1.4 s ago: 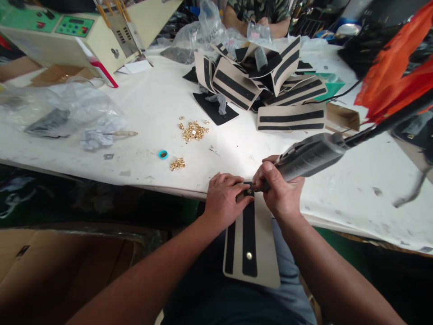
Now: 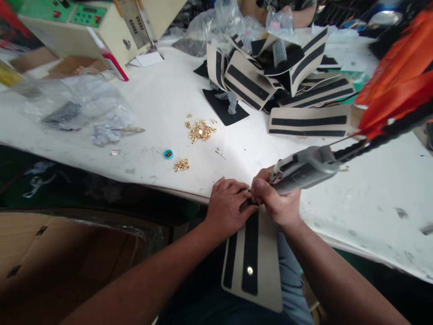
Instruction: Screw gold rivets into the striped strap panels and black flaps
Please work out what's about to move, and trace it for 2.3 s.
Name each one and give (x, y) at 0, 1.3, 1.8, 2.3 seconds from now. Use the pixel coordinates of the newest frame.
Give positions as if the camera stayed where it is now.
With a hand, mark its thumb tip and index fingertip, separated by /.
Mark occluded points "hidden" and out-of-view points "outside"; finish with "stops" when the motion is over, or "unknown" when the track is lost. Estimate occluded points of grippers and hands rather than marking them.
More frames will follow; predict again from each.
grey electric screwdriver: (302, 171) (354, 192) stops
beige striped panel with black reverse: (252, 259) (257, 252) (304, 244) (262, 233)
left hand: (257, 207)/(255, 198) (261, 210)/(260, 200) (276, 253)/(261, 236) (261, 235)/(245, 224)
right hand: (256, 181)/(261, 192) (280, 261)/(265, 252) (352, 237)/(316, 219) (290, 261)/(290, 251)

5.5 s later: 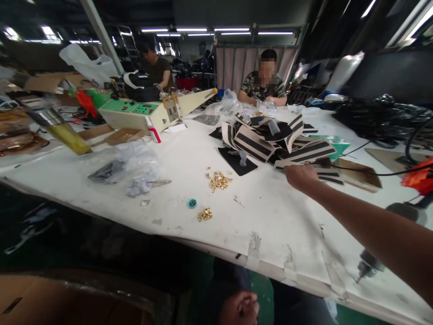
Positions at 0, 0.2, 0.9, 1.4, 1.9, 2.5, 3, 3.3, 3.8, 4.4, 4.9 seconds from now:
beige striped panel with black reverse: (317, 176) (280, 182) outside outside outside outside outside outside outside outside (321, 324)
gold rivet: hidden hidden hidden (210, 214) (245, 303) outside outside outside hidden hidden hidden
left hand: (261, 302)/(258, 302) (255, 298)/(255, 295) (210, 297)/(214, 287) (204, 295)/(209, 282) (239, 312)/(238, 299) outside outside outside outside/(314, 302) (300, 271)/(289, 236) (288, 257)/(284, 231)
right hand: (288, 172)/(286, 172) (276, 171)/(276, 172) (215, 216)/(208, 214) (216, 216)/(212, 216) (250, 305)/(246, 302) outside outside outside (337, 317)/(324, 321) (319, 275)/(324, 291) (301, 256)/(312, 266)

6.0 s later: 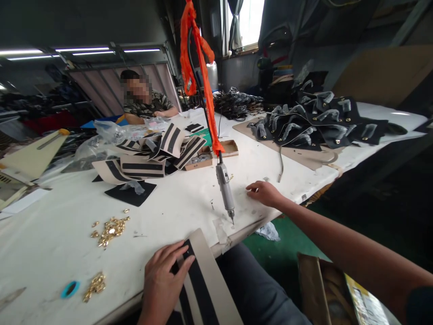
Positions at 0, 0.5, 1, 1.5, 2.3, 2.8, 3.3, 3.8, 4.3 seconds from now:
beige striped panel with black reverse: (202, 287) (199, 272) (198, 269) (197, 276) (207, 301) (207, 303) (209, 311) (208, 308) (207, 303)
left hand: (190, 256)/(187, 249) (189, 256)/(187, 249) (189, 257)/(186, 249) (188, 258)/(186, 250) (193, 262)/(189, 254) stops
right hand: (249, 192)/(247, 191) (243, 182)/(242, 184) (230, 174)/(233, 174) (233, 174)/(234, 177) (248, 182)/(250, 185) (224, 238)/(230, 239) (189, 260)/(193, 261) (188, 256)/(192, 256) unknown

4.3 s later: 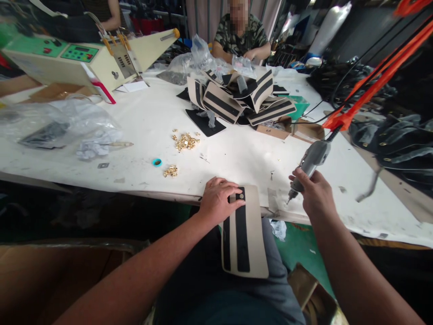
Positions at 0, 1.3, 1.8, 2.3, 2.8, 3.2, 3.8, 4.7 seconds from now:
grey electric screwdriver: hidden (273, 163) (271, 163) (270, 163) (263, 168) (298, 183) (319, 179) (319, 179)
beige striped panel with black reverse: (244, 232) (243, 237) (243, 238) (244, 238) (244, 238) (246, 234) (243, 238) (188, 241)
left hand: (243, 203)/(242, 194) (244, 203)/(241, 194) (244, 201)/(242, 194) (242, 200)/(240, 195) (241, 199)/(242, 193) (244, 202)/(244, 195) (242, 203)/(240, 195) (173, 226)/(180, 220)

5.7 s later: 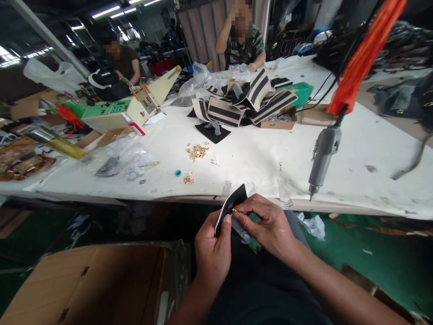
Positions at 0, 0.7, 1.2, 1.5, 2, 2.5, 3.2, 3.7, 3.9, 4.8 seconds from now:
beige striped panel with black reverse: (234, 215) (245, 215) (244, 219) (249, 222) (256, 221) (253, 216) (250, 211) (263, 232) (265, 228) (265, 226)
gold rivet: (234, 210) (249, 212) (250, 218) (253, 221) (259, 222) (255, 215) hidden hidden hidden hidden
small flat-headed gold screw: hidden hidden hidden hidden hidden hidden hidden (264, 257) (268, 253) (267, 240)
left hand: (230, 217)/(232, 212) (242, 217)/(242, 216) (245, 220)/(243, 217) (246, 222)/(248, 222) (251, 226)/(257, 224) (251, 231)/(258, 219) (256, 246)/(248, 211) (253, 200)/(237, 187) (255, 197)/(243, 183) (253, 191)/(250, 180)
right hand: (239, 213)/(235, 214) (253, 215)/(251, 219) (256, 220)/(256, 225) (261, 224)/(259, 227) (265, 226)/(264, 229) (260, 218)/(261, 222) (252, 229)/(253, 212) (262, 202)/(258, 205) (262, 199)/(259, 202) (260, 190)/(265, 193)

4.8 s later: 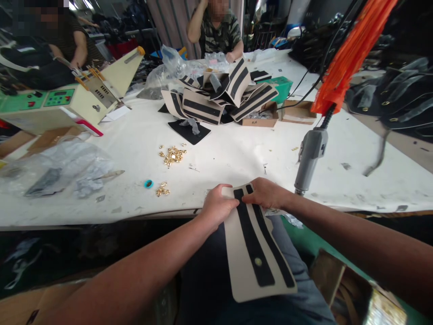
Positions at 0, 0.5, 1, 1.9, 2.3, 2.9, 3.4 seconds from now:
beige striped panel with black reverse: (254, 244) (248, 238) (247, 238) (246, 218) (246, 213) (246, 208) (245, 208)
small flat-headed gold screw: (258, 262) (250, 253) (248, 254) hidden hidden hidden hidden
left hand: (239, 202)/(235, 189) (238, 201)/(234, 187) (234, 200)/(227, 178) (244, 197)/(239, 190) stops
right hand: (247, 201)/(252, 204) (247, 200)/(247, 197) (246, 198)/(245, 198) (325, 168)/(319, 166) (305, 167)/(301, 162) (310, 147)/(306, 150) (295, 140)/(298, 143)

